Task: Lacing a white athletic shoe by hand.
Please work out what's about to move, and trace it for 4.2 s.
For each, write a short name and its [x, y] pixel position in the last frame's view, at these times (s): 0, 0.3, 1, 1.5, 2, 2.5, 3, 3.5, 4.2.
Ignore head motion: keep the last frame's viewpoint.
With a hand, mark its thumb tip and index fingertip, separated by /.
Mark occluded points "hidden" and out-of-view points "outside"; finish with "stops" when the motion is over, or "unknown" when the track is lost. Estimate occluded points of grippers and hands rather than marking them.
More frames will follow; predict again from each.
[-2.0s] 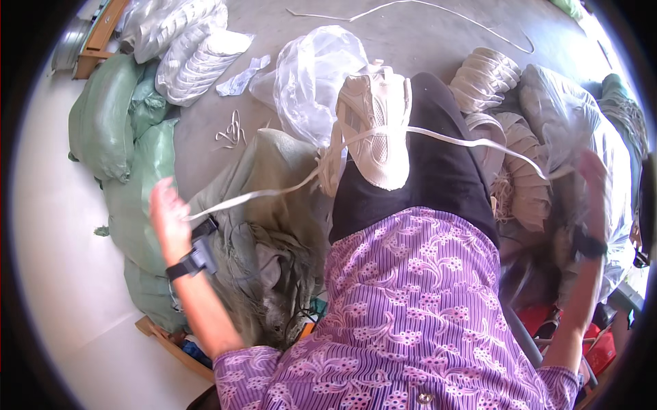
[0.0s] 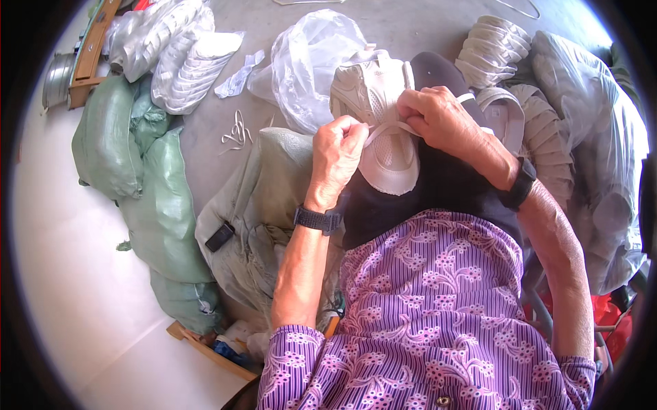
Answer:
flat white shoelace: [388, 125] [399, 124] [388, 127] [389, 132] [386, 132] [383, 141] [384, 140] [394, 140] [383, 139]
left hand: [365, 128]/[363, 140] [374, 116]/[368, 125] [368, 128]/[366, 144] [371, 131]/[365, 144] [366, 132]/[357, 146] [370, 133]/[368, 147] [374, 133]/[367, 144] [382, 126]/[372, 137] [371, 138]/[364, 153]
right hand: [408, 118]/[412, 113] [409, 118]/[411, 111] [409, 119]/[413, 116] [411, 121]/[415, 118] [410, 125]/[408, 120] [426, 150]/[393, 141] [427, 152]/[394, 138] [424, 149]/[393, 135] [398, 133]/[375, 125]

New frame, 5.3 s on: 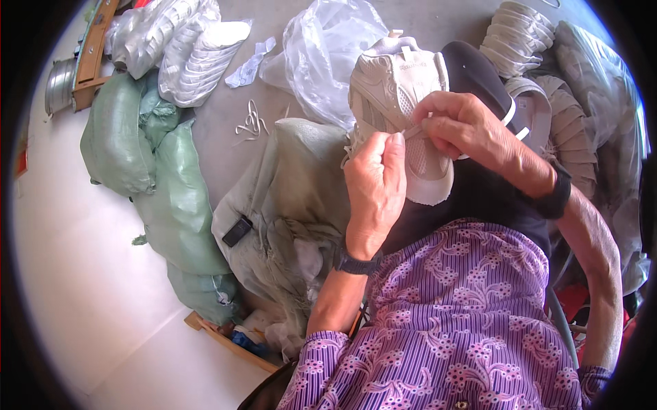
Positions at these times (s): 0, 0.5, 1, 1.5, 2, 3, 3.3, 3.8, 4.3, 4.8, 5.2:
white athletic shoe: [407, 115] [399, 105] [413, 119] [406, 92] [402, 101] [407, 100] [402, 106] [405, 110] [406, 103] stops
flat white shoelace: [414, 131] [420, 140] [438, 138] [424, 157] [411, 143] [425, 131] [416, 144] [412, 149] [411, 151] [415, 155] [421, 158]
left hand: [400, 134]/[396, 146] [421, 138]/[411, 142] [384, 120]/[402, 96] [392, 131]/[397, 119] [390, 142]/[393, 136] [407, 148]/[412, 137] [409, 150]/[409, 142] [415, 158]/[412, 144] [395, 153]/[398, 141] [402, 156]/[400, 144] [410, 162]/[407, 146]
right hand: [431, 131]/[412, 127] [423, 122]/[414, 132] [450, 92]/[445, 94] [432, 123]/[430, 119] [424, 149]/[424, 141] [434, 149]/[433, 140] [433, 145]/[434, 133] [432, 149]/[428, 136] [430, 159]/[419, 139] [425, 166]/[424, 144] [426, 161]/[426, 144]

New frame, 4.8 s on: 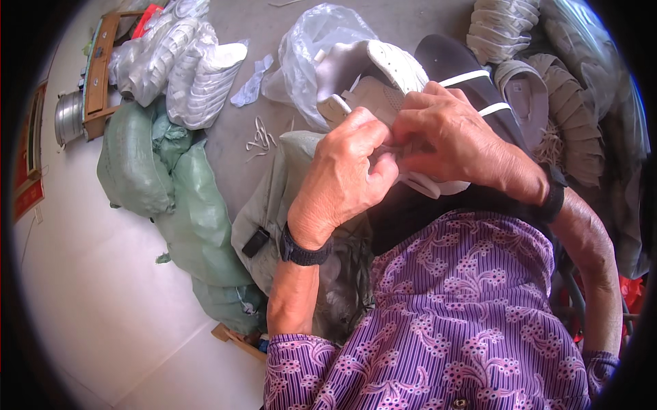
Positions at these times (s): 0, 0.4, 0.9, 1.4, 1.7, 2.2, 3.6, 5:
white athletic shoe: [384, 109] [386, 109] [395, 115] [396, 107] [398, 111] [392, 110] [388, 108] [393, 113]
flat white shoelace: [398, 154] [404, 156] [410, 141] [407, 124] [398, 126] [398, 127] [406, 129] [401, 132]
left hand: [385, 156]/[382, 146] [393, 161]/[388, 147] [393, 148]/[392, 134] [384, 126]/[388, 113] [388, 126]/[391, 115] [386, 124]/[386, 112] [393, 138]/[392, 129] [394, 138]/[389, 130]
right hand: [410, 163]/[405, 142] [411, 158]/[408, 142] [409, 109]/[409, 97] [413, 97]/[413, 91] [398, 108]/[400, 105] [406, 108]/[401, 105] [405, 113]/[398, 110] [397, 121]/[393, 117]

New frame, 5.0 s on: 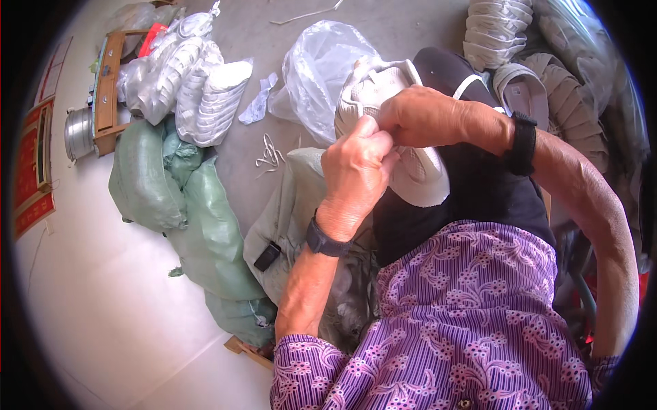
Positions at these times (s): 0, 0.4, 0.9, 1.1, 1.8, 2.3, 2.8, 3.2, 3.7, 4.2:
flat white shoelace: [400, 150] [401, 142] [403, 142] [403, 131] [413, 129] [404, 131] [406, 126] [404, 138] [416, 131] [425, 128]
left hand: [394, 156]/[389, 149] [392, 155]/[383, 153] [390, 155]/[388, 147] [381, 135]/[381, 120] [398, 106]/[395, 91] [358, 151]/[375, 160] [400, 110]/[404, 120] [397, 126]/[404, 131] [399, 134]/[402, 133] [404, 125]/[406, 122]
right hand: [396, 139]/[393, 134] [391, 131]/[388, 127] [400, 123]/[394, 120] [398, 102]/[396, 100] [437, 57]/[430, 52] [438, 119]/[424, 105] [431, 135]/[418, 119] [424, 136]/[420, 128] [422, 138]/[423, 128] [422, 132]/[424, 124]

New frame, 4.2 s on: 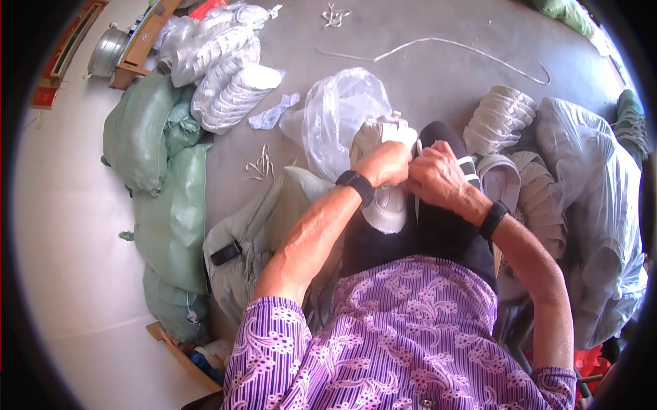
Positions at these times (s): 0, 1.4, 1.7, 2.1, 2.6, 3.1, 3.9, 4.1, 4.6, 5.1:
flat white shoelace: [413, 180] [405, 179] [399, 180] [398, 180] [389, 180] [409, 177] [398, 180] [396, 181] [398, 179] [404, 180]
left hand: [397, 174]/[399, 172] [394, 117]/[399, 135] [399, 120]/[400, 148] [401, 132]/[400, 159] [397, 201]/[361, 163] [397, 199]/[367, 165] [376, 177]/[371, 170] [371, 177]/[366, 171] [366, 169]/[369, 160] [363, 167]/[371, 167]
right hand: [410, 182]/[413, 177] [401, 111]/[396, 115] [400, 114]/[388, 122] [399, 124]/[386, 130] [404, 120]/[395, 132] [502, 45]/[493, 38] [408, 160]/[409, 153] [408, 160]/[410, 153] [411, 160]/[412, 153] [443, 131]/[445, 127]

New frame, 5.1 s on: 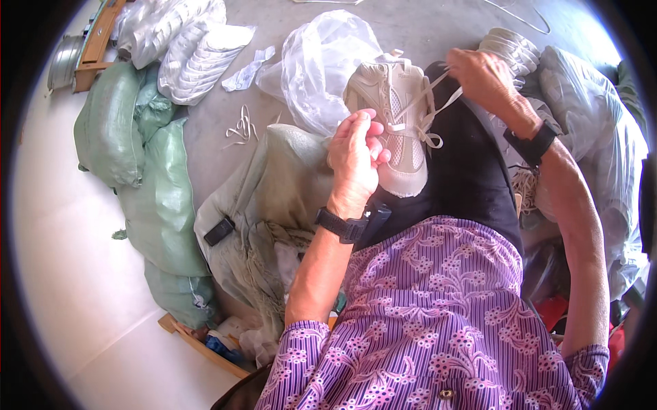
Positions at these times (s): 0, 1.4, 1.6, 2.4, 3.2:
flat white shoelace: [411, 127] [412, 119] [413, 119] [415, 106] [412, 108]
left hand: [362, 115]/[371, 114] [403, 109]/[408, 110] [395, 97]/[400, 100] [408, 102]/[411, 112] [402, 101]/[409, 119]
right hand: [452, 71]/[453, 67] [479, 62]/[480, 57] [457, 79]/[454, 72] [428, 110]/[419, 103] [425, 118]/[419, 111]

